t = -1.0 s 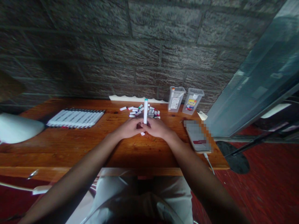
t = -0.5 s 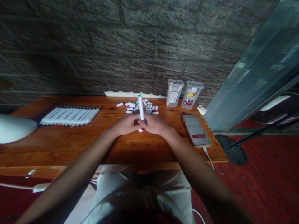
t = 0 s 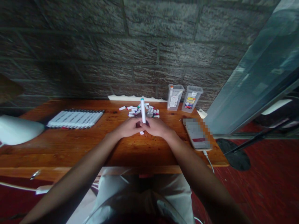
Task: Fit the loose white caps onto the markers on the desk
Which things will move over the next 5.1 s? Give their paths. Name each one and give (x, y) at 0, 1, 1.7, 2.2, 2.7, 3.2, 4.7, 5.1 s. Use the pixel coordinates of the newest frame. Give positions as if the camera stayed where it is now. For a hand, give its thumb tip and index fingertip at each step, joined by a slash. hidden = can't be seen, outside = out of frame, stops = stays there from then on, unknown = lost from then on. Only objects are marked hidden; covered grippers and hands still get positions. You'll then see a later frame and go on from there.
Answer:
right hand: (141, 124)/(141, 122) (140, 124)/(139, 122) (140, 123)/(139, 122) (140, 124)/(139, 122) (141, 125)/(140, 123) (140, 121)/(140, 122) (142, 115)/(143, 119) (141, 116)/(143, 118)

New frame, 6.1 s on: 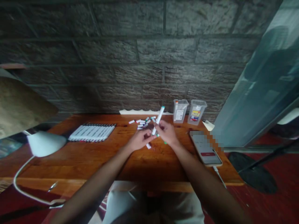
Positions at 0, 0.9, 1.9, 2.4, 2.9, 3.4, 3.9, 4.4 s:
white marker with teal ends: (158, 121) (172, 118) (174, 116) (167, 122) (168, 123) (167, 124) (166, 121) (166, 120)
white cap with black end: hidden hidden hidden (110, 147) (136, 141) hidden hidden hidden
white cap with green end: hidden hidden (157, 132) (148, 152) stops
left hand: (155, 138)/(152, 140) (150, 132)/(152, 131) (149, 130)/(149, 128) (151, 131)/(151, 128) (99, 149)/(98, 150) (141, 144)/(141, 146) (150, 120)/(150, 120) (155, 134)/(156, 132)
right hand: (155, 124)/(156, 128) (167, 123)/(167, 123) (168, 117)/(166, 121) (162, 119)/(159, 120) (162, 120)/(162, 119) (162, 122)/(161, 120) (162, 119)/(161, 126) (162, 118)/(163, 126)

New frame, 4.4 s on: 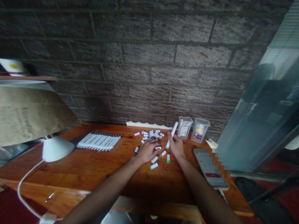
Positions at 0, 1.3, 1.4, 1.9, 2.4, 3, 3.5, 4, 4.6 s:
white marker with teal ends: (171, 136) (156, 142) (156, 139) (161, 136) (163, 138) (163, 139) (161, 136) stops
left hand: (161, 149)/(161, 147) (152, 134)/(151, 130) (151, 134)/(150, 132) (156, 138)/(155, 136) (157, 140)/(158, 137) (156, 138)/(156, 136) (149, 133)/(152, 135) (145, 133)/(148, 136) (148, 134)/(150, 138)
right hand: (169, 133)/(169, 141) (157, 149)/(159, 149) (159, 145)/(160, 145) (173, 130)/(169, 135) (173, 131)/(169, 136) (176, 130)/(171, 136) (173, 131)/(169, 138) stops

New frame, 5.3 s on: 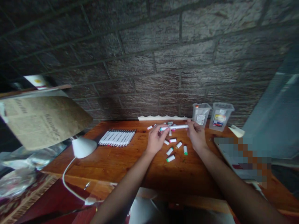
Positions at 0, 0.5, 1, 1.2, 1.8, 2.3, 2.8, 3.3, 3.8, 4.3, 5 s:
white marker with teal ends: (174, 128) (178, 126) (178, 127) (176, 128) (175, 129) (176, 130) (179, 134) (176, 134) (177, 129) (173, 126) (168, 129)
left hand: (168, 131)/(168, 128) (174, 136)/(173, 133) (173, 135)/(174, 134) (171, 133)/(171, 132) (171, 133)/(171, 129) (172, 134)/(172, 131) (175, 138)/(175, 134) (175, 138)/(173, 137) (172, 134)/(171, 135) (165, 128)/(164, 124) (164, 127)/(162, 121)

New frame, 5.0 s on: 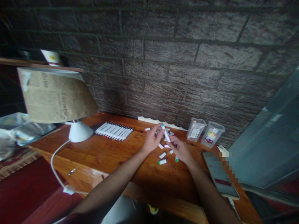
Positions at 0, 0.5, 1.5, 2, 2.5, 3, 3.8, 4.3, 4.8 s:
white marker with teal ends: (166, 134) (166, 135) (177, 135) (177, 135) (216, 112) (206, 124) hidden hidden hidden
white marker with grey neck: hidden hidden hidden hidden hidden hidden (125, 132) (157, 128) (166, 136)
left hand: (164, 131)/(163, 125) (162, 130)/(162, 126) (168, 138)/(169, 136) (168, 138)/(168, 135) (166, 136)/(166, 139) (166, 137)/(166, 140) (127, 133)/(128, 133) (156, 133)/(157, 131) (166, 142)/(169, 137)
right hand: (168, 143)/(167, 140) (168, 142)/(170, 140) (188, 132)/(184, 132) (185, 131)/(182, 132) (216, 109)/(215, 116) (201, 122)/(203, 120) (175, 137)/(173, 137) (165, 144)/(165, 145) (174, 136)/(172, 133)

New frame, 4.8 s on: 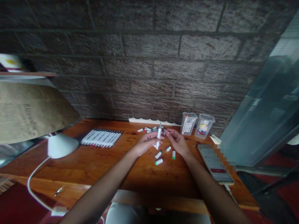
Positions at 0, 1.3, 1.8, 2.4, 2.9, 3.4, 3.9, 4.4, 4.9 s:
white marker with grey neck: (159, 136) (156, 140) (157, 140) (157, 141) (157, 142) (158, 144) (158, 146) stops
white cap with pink end: (166, 133) (166, 139) (164, 140) (164, 140) (164, 140) (163, 143) (163, 144) (163, 144) hidden
left hand: (160, 142)/(163, 136) (159, 137)/(159, 136) (159, 139)/(160, 135) (160, 138)/(160, 137) (160, 137)/(160, 138) (162, 141)/(162, 142) (163, 143)/(163, 143) (163, 144)/(164, 144) (164, 146)/(162, 148)
right hand: (167, 134)/(166, 132) (165, 140)/(164, 138) (162, 142)/(162, 141) (160, 141)/(161, 140) (161, 142)/(161, 141) (160, 145)/(160, 144) (160, 146)/(160, 146) (160, 147)/(160, 147) (161, 147)/(163, 150)

